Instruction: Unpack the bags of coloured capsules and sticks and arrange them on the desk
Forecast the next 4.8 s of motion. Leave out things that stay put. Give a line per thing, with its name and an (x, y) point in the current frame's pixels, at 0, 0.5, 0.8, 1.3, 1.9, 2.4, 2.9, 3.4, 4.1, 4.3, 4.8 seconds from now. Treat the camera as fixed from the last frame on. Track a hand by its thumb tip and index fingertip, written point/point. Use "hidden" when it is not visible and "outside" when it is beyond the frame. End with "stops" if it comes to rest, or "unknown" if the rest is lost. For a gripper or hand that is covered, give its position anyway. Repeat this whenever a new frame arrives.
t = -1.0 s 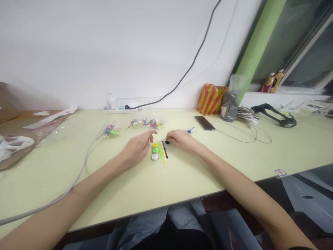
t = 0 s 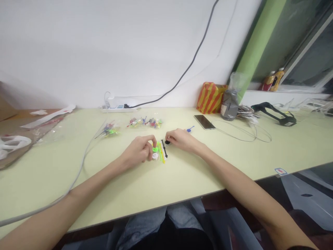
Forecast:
blue stick: (190, 128) (188, 130) (188, 124) (163, 139) (168, 142) (166, 150) (167, 152) stops
blue capsule: (189, 130) (189, 129) (189, 126) (160, 138) (155, 139) (156, 140) (158, 142) (174, 140) (171, 147) stops
red stick: hidden (181, 130) (181, 130) (181, 130) (181, 130) (181, 130) (181, 130) (181, 130) (176, 131) (178, 136) (158, 134)
red capsule: hidden (178, 131) (178, 131) hidden hidden hidden hidden hidden (178, 130) (180, 134) (158, 136)
left hand: (146, 154)/(155, 149) (148, 145)/(152, 149) (148, 144)/(154, 146) (160, 143)/(158, 144) (155, 142)/(155, 143) (156, 142)/(155, 145) (162, 147)/(154, 145) (159, 141)/(159, 136) (157, 140)/(160, 136) (156, 140)/(160, 136) (159, 141)/(160, 136)
right hand: (171, 139)/(167, 143) (190, 132)/(187, 130) (187, 126)/(189, 127) (155, 136)/(162, 140) (159, 137)/(168, 144) (161, 138)/(170, 146) (157, 142)/(159, 141) (178, 143)/(174, 143) (186, 134)/(178, 131) (181, 136)/(179, 136) (158, 136)/(159, 134)

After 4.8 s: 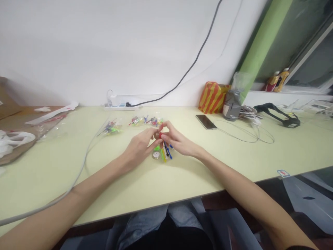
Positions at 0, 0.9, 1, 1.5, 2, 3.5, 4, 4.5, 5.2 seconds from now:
red stick: (160, 132) (162, 135) (162, 138) (170, 144) (167, 152) stops
red capsule: (160, 135) (161, 137) (160, 139) (158, 141) (158, 139) (174, 151) (173, 151) stops
left hand: (161, 140)/(161, 135) (163, 140)/(160, 141) (161, 142)/(160, 143) (158, 142)/(157, 144) (161, 142)/(159, 138) (156, 139)/(159, 132) (161, 164)/(164, 138) (163, 160)/(169, 143) (147, 134)/(149, 124)
right hand: (160, 134)/(161, 132) (162, 138)/(163, 136) (162, 138)/(163, 138) (165, 139)/(173, 143) (160, 138)/(163, 143) (173, 150)/(178, 148) (176, 155)/(168, 142) (173, 154)/(168, 142) (174, 132)/(169, 126)

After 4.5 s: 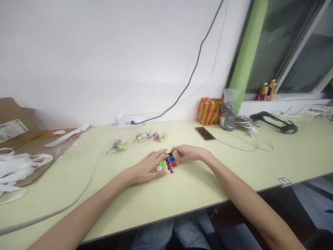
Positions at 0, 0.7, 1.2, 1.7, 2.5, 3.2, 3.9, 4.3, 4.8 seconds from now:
clear plastic bag: (158, 136) (158, 136) (157, 137) (166, 137) (172, 139) (176, 137) (180, 134) (193, 119) (162, 121)
bunch of coloured capsules and sticks: (158, 137) (158, 137) (156, 138) (164, 138) (172, 139) (175, 136) (178, 137) (168, 141) (168, 141)
left hand: (166, 173)/(171, 157) (150, 149)/(152, 140) (144, 155)/(153, 148) (142, 148)/(146, 140) (142, 146)/(141, 137) (136, 147)/(132, 139) (139, 147)/(137, 141) (139, 148)/(137, 140) (161, 148)/(158, 138)
right hand: (175, 167)/(171, 156) (175, 145)/(171, 140) (161, 143)/(158, 132) (170, 142)/(168, 138) (179, 143)/(171, 136) (180, 138)/(177, 138) (186, 125)/(181, 126) (203, 116)/(199, 117) (175, 130)/(178, 131)

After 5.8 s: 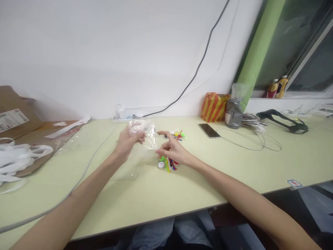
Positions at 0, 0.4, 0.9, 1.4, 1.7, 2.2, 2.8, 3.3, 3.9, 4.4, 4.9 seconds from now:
clear plastic bag: (145, 133) (137, 165) (139, 172) (141, 171) (142, 172) (135, 164) (128, 172) (119, 167) stops
red stick: hidden hidden (177, 137) (177, 137) (177, 137) (178, 135) (182, 134) (172, 137) (160, 141) (167, 147) (184, 151)
red capsule: (178, 136) (178, 136) (178, 136) (178, 136) (178, 136) (179, 136) (175, 137) (171, 138) (158, 143) (158, 146) (158, 146)
left hand: (146, 131)/(143, 125) (141, 146)/(140, 123) (157, 152)/(163, 145) (156, 151)/(164, 149) (155, 151)/(158, 153) (136, 137)/(140, 136) (134, 157)/(133, 159) (162, 149)/(161, 142) (161, 147)/(162, 144) (156, 148)/(157, 152) (158, 149)/(156, 153)
right hand: (157, 151)/(157, 135) (182, 132)/(179, 126) (185, 134)/(179, 134) (184, 135)/(179, 135) (183, 135)/(179, 136) (184, 135)/(178, 135) (182, 134)/(179, 136) (170, 134)/(173, 137) (160, 142)/(162, 143) (162, 142)/(166, 147) (185, 152)/(189, 159)

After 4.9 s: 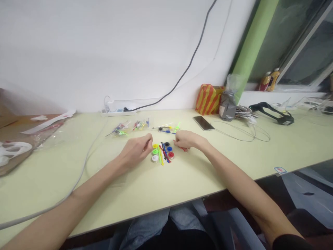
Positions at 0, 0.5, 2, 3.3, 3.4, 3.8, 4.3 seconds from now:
red capsule: (151, 140) (155, 142) (173, 143) stops
green stick: (177, 126) (177, 126) (177, 126) (177, 126) (177, 126) (182, 123) (180, 114)
green capsule: (177, 128) (177, 128) (177, 128) (177, 128) (177, 128) (182, 125) (182, 117)
left hand: (151, 143)/(149, 147) (156, 145)/(155, 141) (151, 141)/(154, 133) (152, 143)/(157, 134) (151, 143)/(157, 135) (151, 143)/(157, 134) (152, 143)/(155, 127)
right hand: (179, 145)/(183, 152) (177, 137)/(181, 140) (181, 137)/(177, 139) (182, 128)/(177, 130) (183, 126)/(176, 123) (183, 125)/(183, 124) (184, 118)/(182, 115)

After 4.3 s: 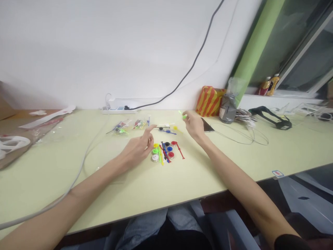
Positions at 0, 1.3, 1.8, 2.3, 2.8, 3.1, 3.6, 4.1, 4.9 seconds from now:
green stick: (182, 115) (186, 146) (184, 152) stops
green capsule: (185, 117) (149, 138) (149, 138) (154, 143) (157, 142) (159, 137) (159, 131) (164, 127) (184, 157)
left hand: (153, 143)/(157, 126) (152, 140)/(150, 141) (153, 140)/(151, 140) (161, 147)/(152, 141) (161, 148)/(154, 145) (159, 144)/(158, 137) (152, 140)/(157, 131) (155, 146)/(164, 129) (154, 145)/(165, 141)
right hand: (185, 119)/(183, 116) (183, 143)/(189, 148) (184, 149)/(188, 153) (156, 143)/(156, 145) (158, 148)/(158, 143) (159, 139)/(161, 137) (159, 133)/(161, 133) (165, 127)/(166, 127) (194, 140)/(193, 137)

